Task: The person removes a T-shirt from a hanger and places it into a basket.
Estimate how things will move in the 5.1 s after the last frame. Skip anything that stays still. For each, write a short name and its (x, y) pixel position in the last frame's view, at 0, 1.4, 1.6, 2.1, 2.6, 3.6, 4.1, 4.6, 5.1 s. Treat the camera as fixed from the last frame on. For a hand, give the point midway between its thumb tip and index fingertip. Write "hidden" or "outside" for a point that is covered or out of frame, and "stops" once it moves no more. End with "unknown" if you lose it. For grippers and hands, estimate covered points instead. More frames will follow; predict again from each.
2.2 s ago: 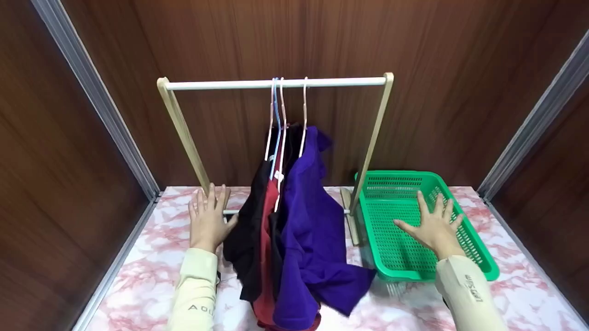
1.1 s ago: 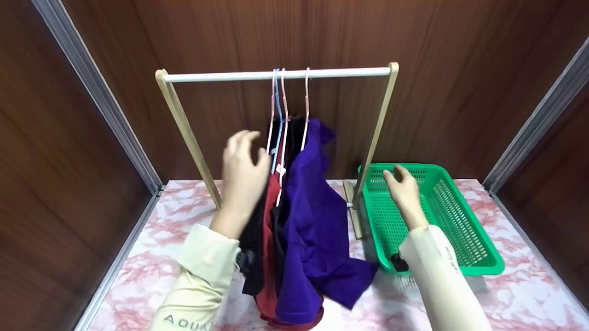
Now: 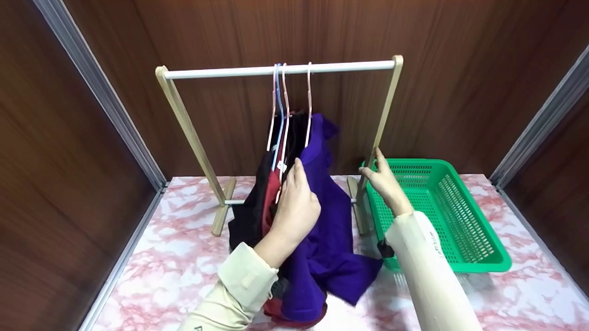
purple T-shirt: (325, 223) (320, 221) (321, 221) (322, 221) (328, 211) (335, 221) (335, 229) (336, 232) (341, 238)
pink plastic hanger: (310, 110) (310, 112) (310, 112) (310, 112) (318, 105) (337, 136) (340, 162) (347, 177) (345, 189)
left hand: (308, 173) (308, 175) (309, 179) (310, 178) (314, 177) (332, 221) (337, 242) (341, 253) (351, 247)
right hand: (375, 154) (375, 157) (375, 158) (375, 159) (375, 158) (390, 141) (357, 137) (348, 162) (350, 178)

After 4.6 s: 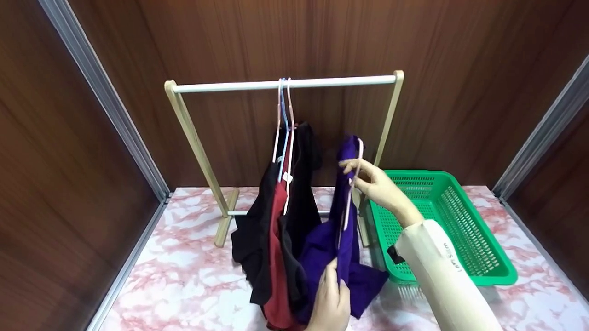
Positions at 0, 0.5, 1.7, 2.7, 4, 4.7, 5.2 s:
purple T-shirt: (341, 244) (345, 250) (347, 262) stops
pink plastic hanger: (351, 188) (348, 200) (341, 210) (339, 225) (340, 238) (333, 217) (330, 198)
left hand: (345, 264) (355, 259) (349, 217) (341, 232) (334, 256) (327, 244) (327, 223)
right hand: (352, 174) (354, 189) (342, 192) (364, 162) (382, 168) (382, 175) (379, 196)

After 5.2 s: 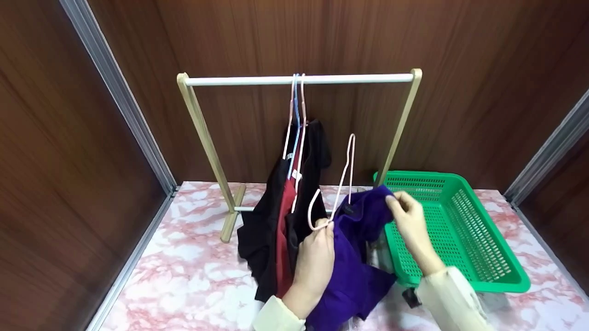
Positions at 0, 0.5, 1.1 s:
right hand: (390, 197) (365, 238) (357, 243)

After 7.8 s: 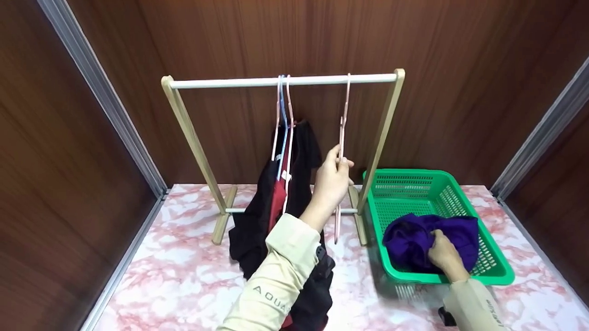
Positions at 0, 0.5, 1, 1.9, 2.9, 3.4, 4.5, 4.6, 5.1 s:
black T-shirt: (311, 276) (311, 276) (311, 276) (309, 244) (309, 241) (313, 238) (319, 252) (319, 255) (321, 259)
pink plastic hanger: (291, 141) (291, 141) (291, 141) (292, 136) (299, 131) (304, 134) (311, 176) (311, 180) (312, 195)
left hand: (347, 149) (330, 150) (312, 145) (298, 153) (301, 152) (306, 156) (315, 201) (315, 204) (317, 217)

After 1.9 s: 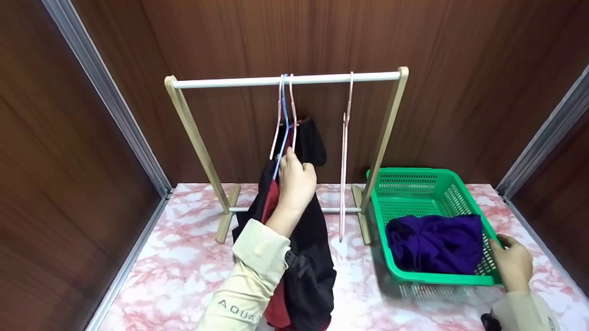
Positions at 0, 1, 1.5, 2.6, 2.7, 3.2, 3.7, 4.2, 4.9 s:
black T-shirt: (311, 244) (311, 240) (316, 238) (322, 251) (322, 254) (324, 258) (326, 262) stops
pink plastic hanger: (294, 135) (302, 130) (306, 133) (314, 176) (314, 180) (315, 194) (314, 208) (313, 214) (314, 223)
left hand: (301, 152) (304, 151) (309, 155) (318, 200) (318, 204) (320, 216) (320, 228) (319, 236) (320, 244)
right hand: (500, 233) (503, 238) (503, 237) (503, 238) (503, 238) (497, 223) (394, 208) (342, 206) (332, 200)

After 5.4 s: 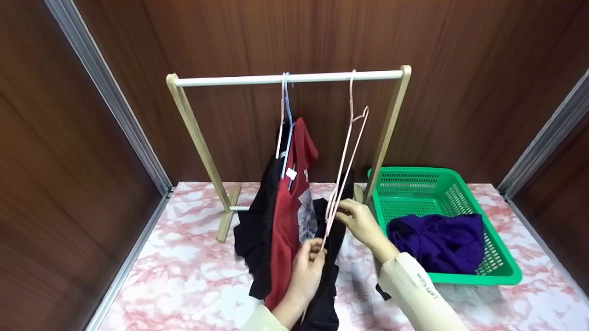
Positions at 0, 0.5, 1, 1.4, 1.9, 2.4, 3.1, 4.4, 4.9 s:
black T-shirt: (329, 262) (329, 262) (329, 262) (329, 263) (327, 264) (330, 261) (337, 258) (342, 252) (343, 256)
pink plastic hanger: (327, 232) (327, 236) (322, 234) (321, 233) (322, 232) (323, 232) (329, 233) (342, 229) (340, 225)
left hand: (331, 243) (337, 224) (332, 223) (331, 224) (329, 226) (328, 231) (331, 233) (331, 239) (330, 234)
right hand: (336, 209) (336, 209) (338, 206) (339, 202) (346, 193) (363, 184) (374, 179) (397, 182) (396, 188)

